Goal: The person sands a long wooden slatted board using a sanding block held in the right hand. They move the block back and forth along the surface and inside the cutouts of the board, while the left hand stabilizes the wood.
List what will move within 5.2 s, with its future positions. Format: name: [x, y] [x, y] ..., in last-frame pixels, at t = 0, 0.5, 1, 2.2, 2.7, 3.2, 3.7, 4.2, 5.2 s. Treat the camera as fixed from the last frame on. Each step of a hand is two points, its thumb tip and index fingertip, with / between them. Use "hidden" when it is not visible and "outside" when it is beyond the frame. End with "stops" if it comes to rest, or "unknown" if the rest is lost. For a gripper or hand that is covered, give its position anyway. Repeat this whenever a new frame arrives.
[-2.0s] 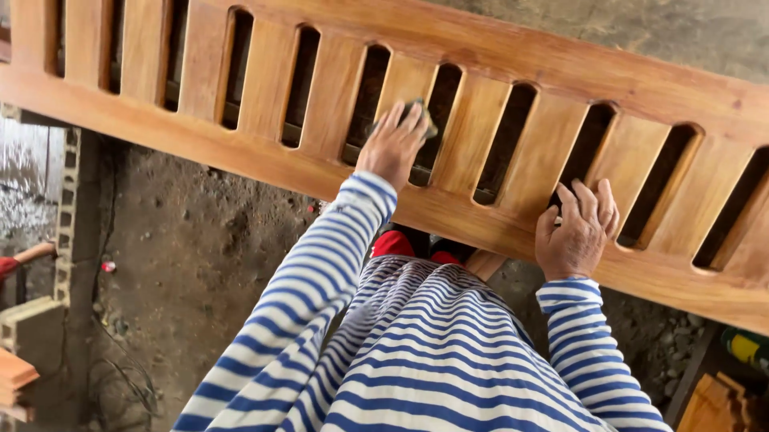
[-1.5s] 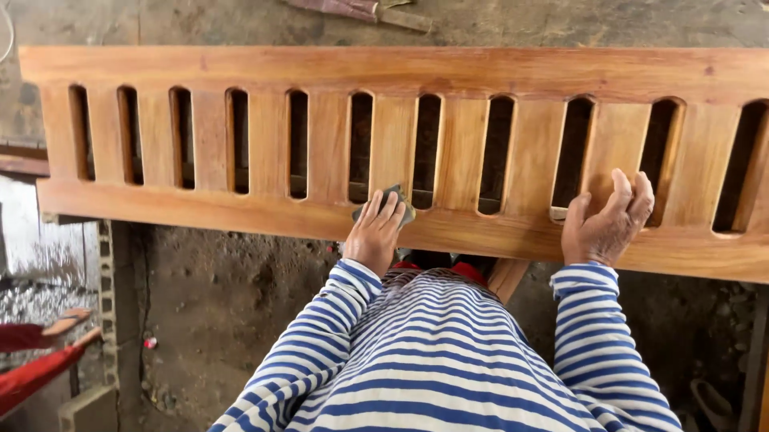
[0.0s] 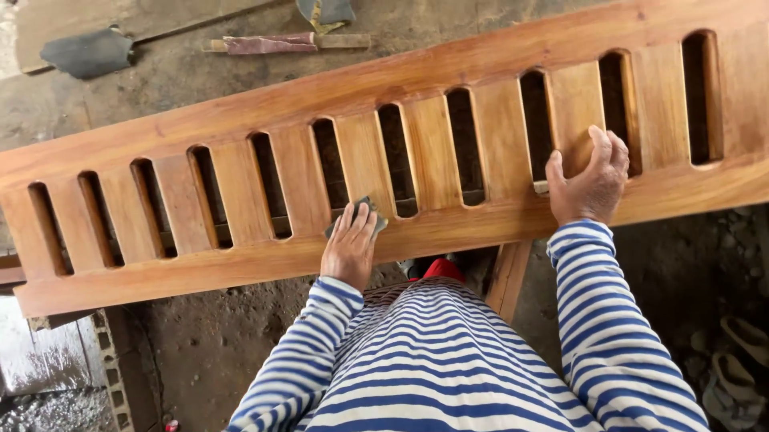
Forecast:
grey sandpaper block: [358, 221] [357, 179] [366, 131] [426, 188] [424, 150] [410, 91] [527, 53] [258, 95] [284, 92]
left hand: [371, 233]/[373, 210] [365, 194]/[371, 167] [377, 150]/[383, 126] [447, 205]/[446, 181] [444, 163]/[439, 139] [423, 112]/[424, 91] [544, 83]/[557, 55] [282, 109]/[275, 91] [304, 111]/[308, 90]

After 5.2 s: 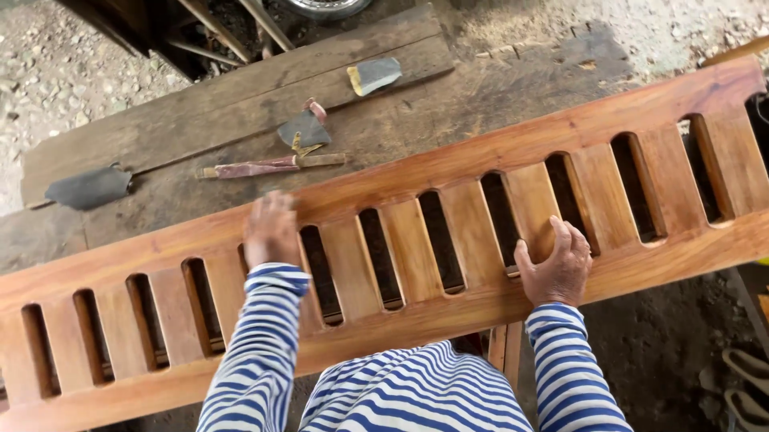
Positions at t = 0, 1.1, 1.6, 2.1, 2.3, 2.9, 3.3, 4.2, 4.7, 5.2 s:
grey sandpaper block: [273, 204] [525, 254] [598, 228] [667, 114] [556, 148] [687, 115] [555, 145] [533, 149] [575, 131] [704, 125]
left hand: [292, 219]/[294, 199] [527, 229]/[535, 237] [509, 210]/[506, 197] [444, 199]/[428, 173] stops
right hand: [522, 247]/[552, 219] [546, 248]/[547, 228] [608, 213]/[613, 203] [644, 127]/[649, 109] [544, 168]/[538, 146] [666, 113]/[664, 109] [553, 154]/[551, 139] [540, 168]/[537, 148] [572, 148]/[578, 130] [705, 121]/[701, 122]

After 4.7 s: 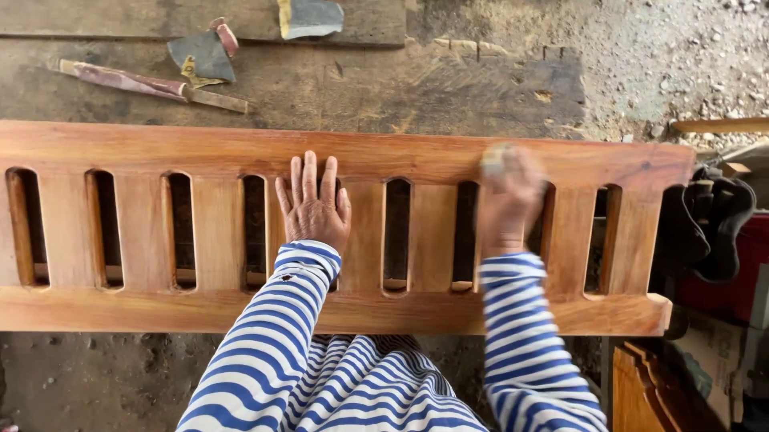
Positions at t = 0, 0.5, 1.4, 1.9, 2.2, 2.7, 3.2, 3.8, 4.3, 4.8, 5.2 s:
grey sandpaper block: [503, 162] [617, 199] [494, 303] [507, 250] [503, 253] [502, 253] [502, 265] [601, 305] [585, 208] [581, 277] [585, 252]
left hand: [342, 193]/[332, 158] [343, 193]/[332, 160] [348, 196]/[332, 162] [355, 192]/[335, 159] [356, 192]/[335, 158] [356, 197]/[333, 161] [405, 258]/[387, 230] [403, 262]/[382, 238] stops
right hand: [495, 177]/[506, 162] [619, 196]/[617, 194] [474, 306]/[481, 285] [487, 255]/[503, 232] [486, 259]/[503, 233] [484, 259]/[501, 233] [478, 276]/[477, 252] [579, 318]/[572, 300] [554, 225]/[552, 203] [557, 294]/[545, 271] [553, 266]/[548, 242]

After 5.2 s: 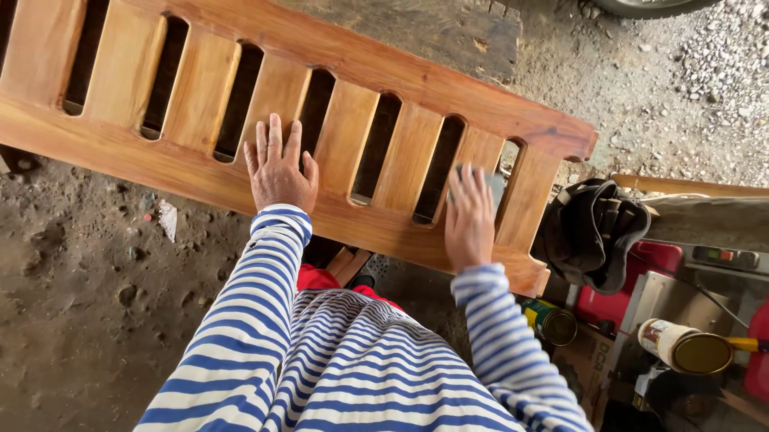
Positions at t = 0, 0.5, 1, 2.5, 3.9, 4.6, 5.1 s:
grey sandpaper block: [479, 190] [485, 165] [452, 241] [552, 207] [551, 165] [541, 204] [508, 245]
right hand: [450, 199]/[451, 173] [458, 174]/[455, 151] [429, 254]/[426, 226] [536, 217]/[539, 195] [525, 178]/[530, 154] [517, 214]/[520, 189] [483, 256]/[486, 229]

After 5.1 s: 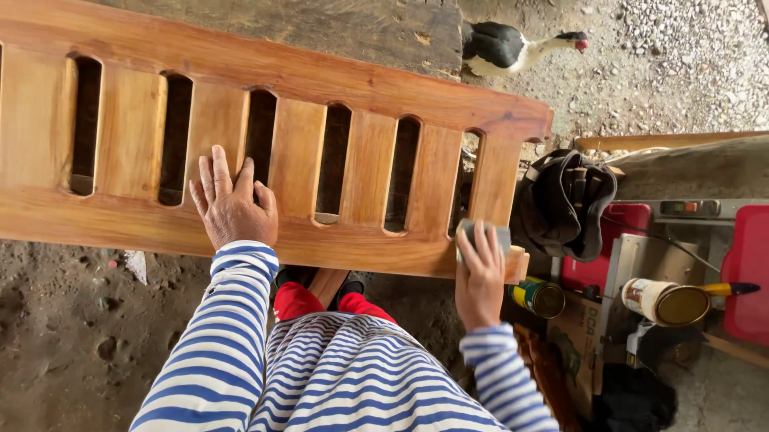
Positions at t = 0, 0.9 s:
grey sandpaper block: [483, 240] [380, 110]
right hand: [461, 254]/[459, 227] [363, 126]/[358, 99]

